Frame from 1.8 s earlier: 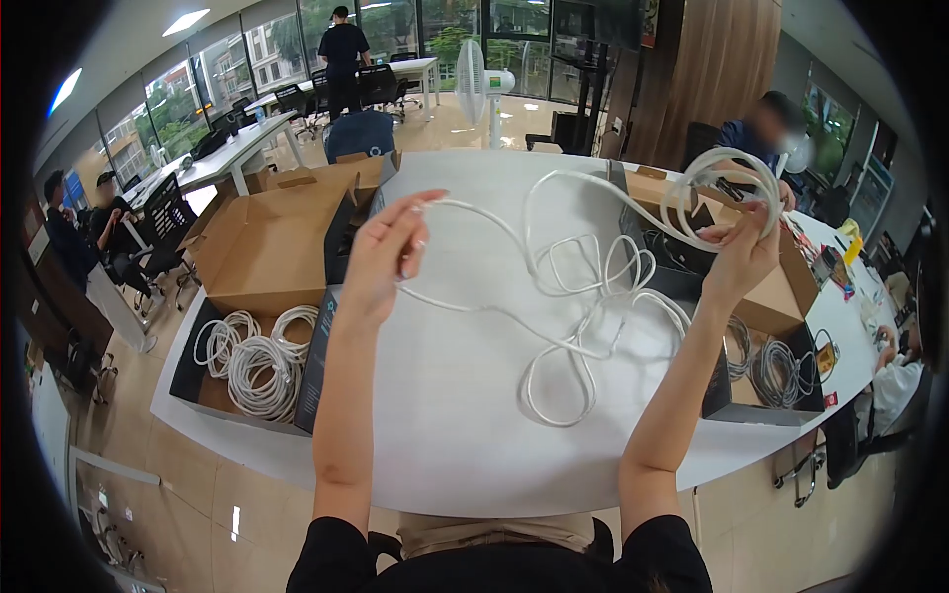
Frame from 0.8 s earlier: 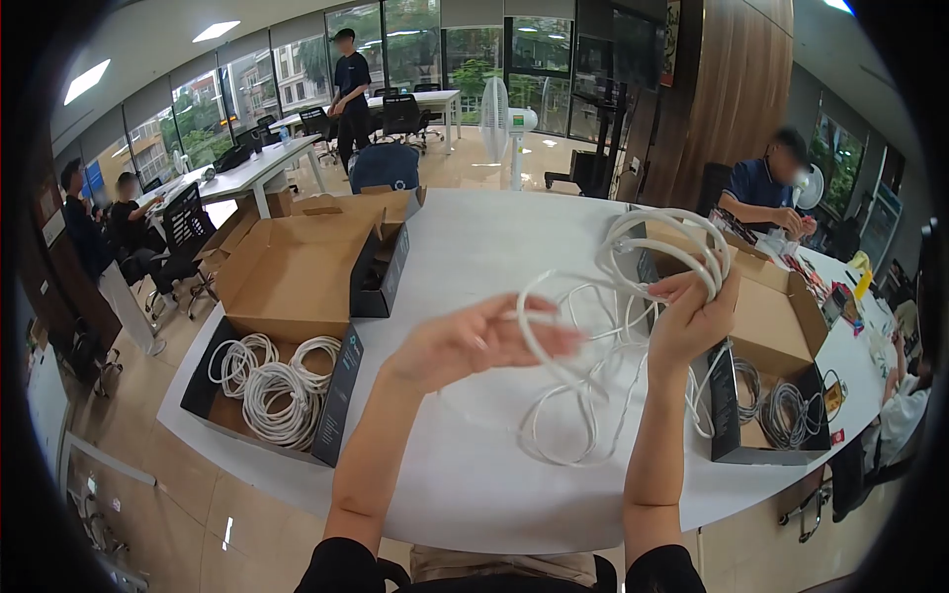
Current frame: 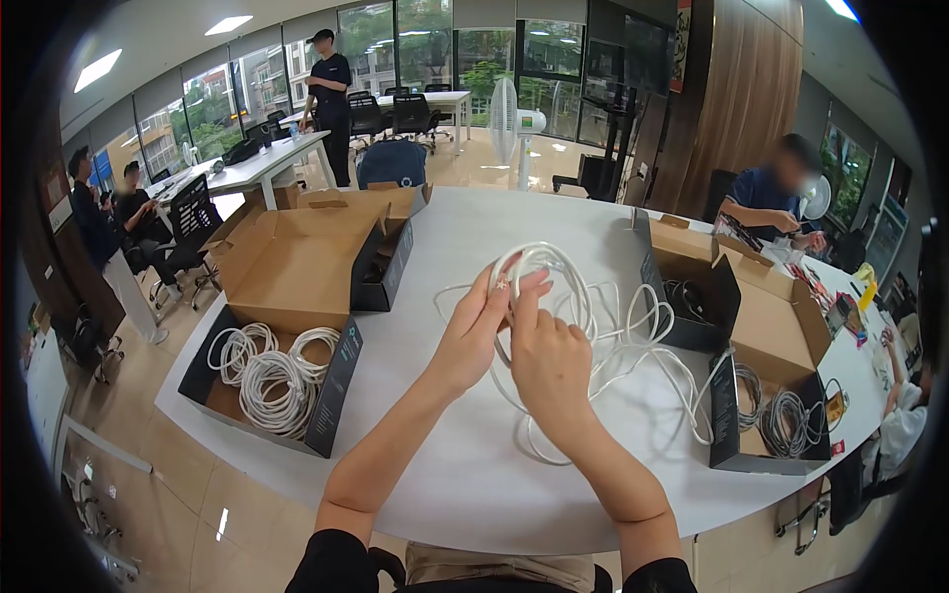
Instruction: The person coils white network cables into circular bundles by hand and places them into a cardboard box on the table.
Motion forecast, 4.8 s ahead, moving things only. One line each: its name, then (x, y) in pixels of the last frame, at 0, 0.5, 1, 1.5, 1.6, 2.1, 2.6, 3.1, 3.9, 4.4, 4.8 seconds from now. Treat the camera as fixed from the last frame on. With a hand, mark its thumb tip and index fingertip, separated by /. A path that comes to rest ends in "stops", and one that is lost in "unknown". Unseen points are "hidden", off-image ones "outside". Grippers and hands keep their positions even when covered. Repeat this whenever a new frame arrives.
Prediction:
white network cable: (543, 304) (443, 237) (464, 293) (451, 262) (455, 265) (494, 264) (525, 306) (505, 290) (534, 373) (552, 417) (570, 369)
left hand: (502, 279)/(525, 256) (367, 233)/(390, 221) (368, 244)/(412, 202) (342, 229)/(383, 197) (349, 233)/(393, 192) (415, 251)/(428, 205) (474, 269)/(507, 258) (402, 259)/(462, 258) (513, 286)/(530, 337) (566, 336)/(581, 376) (549, 368)/(568, 384)
right hand: (523, 328)/(530, 307) (474, 342)/(482, 328) (526, 293)/(527, 286) (559, 301)/(549, 293) (550, 304)/(555, 262) (510, 313)/(565, 225) (570, 270)/(565, 246) (541, 303)/(523, 293) (558, 467)/(566, 281) (545, 485)/(573, 368) (634, 310)/(639, 341)

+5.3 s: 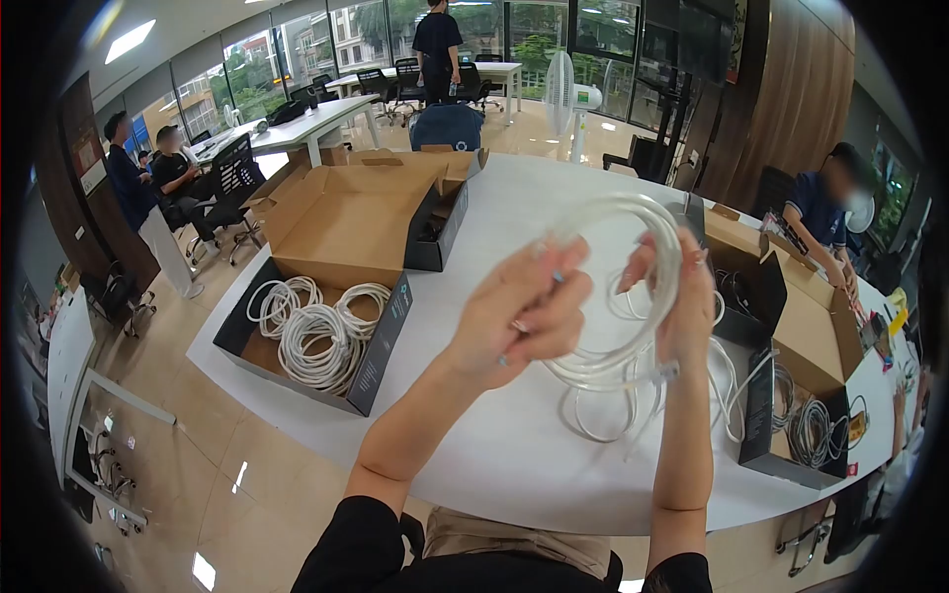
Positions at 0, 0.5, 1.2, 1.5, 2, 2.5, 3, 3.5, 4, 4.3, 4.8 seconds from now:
white network cable: (611, 289) (473, 195) (572, 232) (568, 223) (464, 195) (453, 194) (514, 214) (655, 312) (646, 345) (650, 348) (618, 327)
left hand: (546, 243)/(572, 272) (424, 202)/(454, 193) (598, 271)/(600, 273) (598, 261)/(608, 259) (368, 178)/(380, 181) (378, 178)/(394, 179) (537, 228)/(546, 208) (644, 345)/(659, 334) (585, 375)/(626, 392) (618, 384)/(630, 382) (606, 281)/(618, 292)
right hand: (696, 248)/(642, 238) (568, 311)/(570, 257) (645, 315)/(653, 293) (631, 345)/(631, 326) (676, 271)/(679, 245) (646, 314)/(646, 290) (607, 379)/(611, 358) (676, 329)/(695, 274) (662, 367)/(652, 325) (661, 341)/(664, 339) (670, 267)/(648, 246)

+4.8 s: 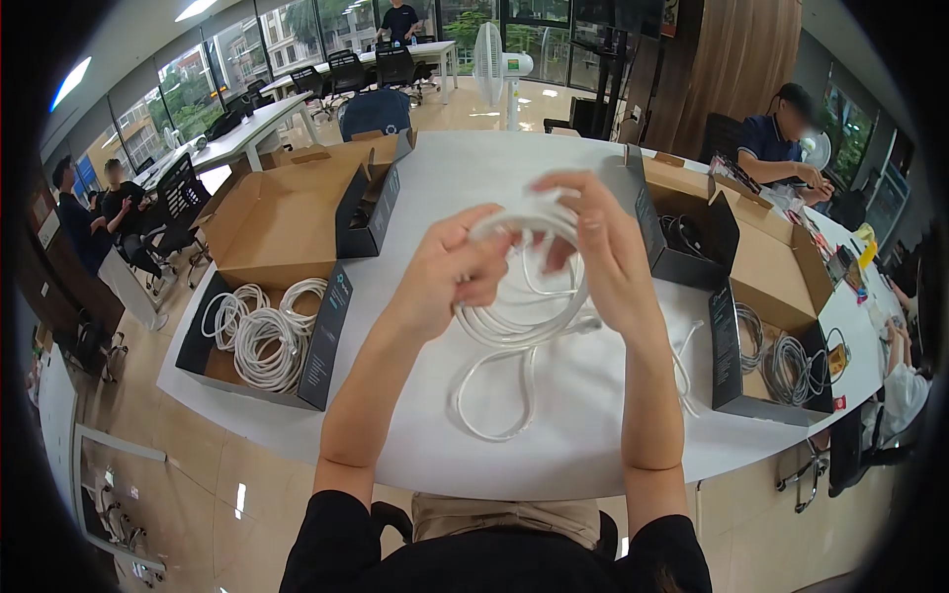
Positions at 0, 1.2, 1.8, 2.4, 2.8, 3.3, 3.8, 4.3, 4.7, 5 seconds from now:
white network cable: (522, 279) (171, 246) (276, 347) (96, 323) (337, 179) (505, 206) (470, 161) (520, 182) (590, 198) (551, 238)
left hand: (500, 232)/(519, 243) (141, 255)/(144, 260) (108, 459)/(112, 461) (57, 346)/(62, 346) (246, 159)/(286, 150) (437, 157)/(474, 170) (386, 163)/(405, 158) (428, 176)/(452, 167) (549, 233)/(570, 235) (509, 186)/(540, 208)
right hand: (569, 206)/(544, 189) (702, 204)/(693, 199) (738, 207)/(729, 198) (590, 156)/(606, 148) (401, 325)/(392, 281) (622, 170)/(600, 188) (584, 186)/(563, 202) (579, 191)/(589, 182) (631, 170)/(617, 154) (575, 195)/(570, 189)

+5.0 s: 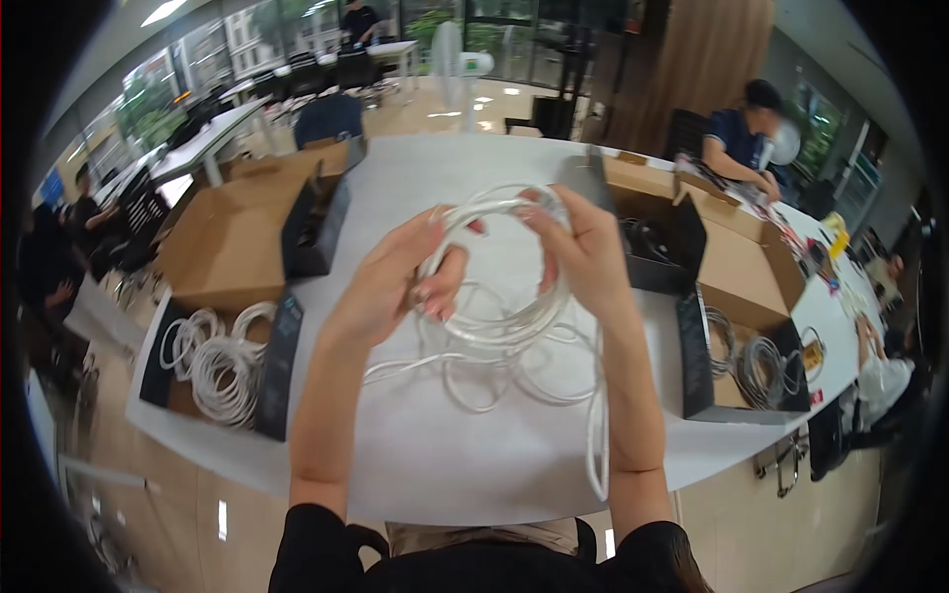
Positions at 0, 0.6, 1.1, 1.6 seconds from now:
white network cable: (497, 270) (501, 281) (486, 338) (440, 320)
left hand: (442, 218)/(482, 237) (441, 236)/(483, 259) (494, 302)/(484, 328) (394, 258)/(405, 296)
right hand: (525, 217)/(520, 209) (513, 268)/(510, 229) (491, 304)/(486, 271) (532, 307)/(515, 267)

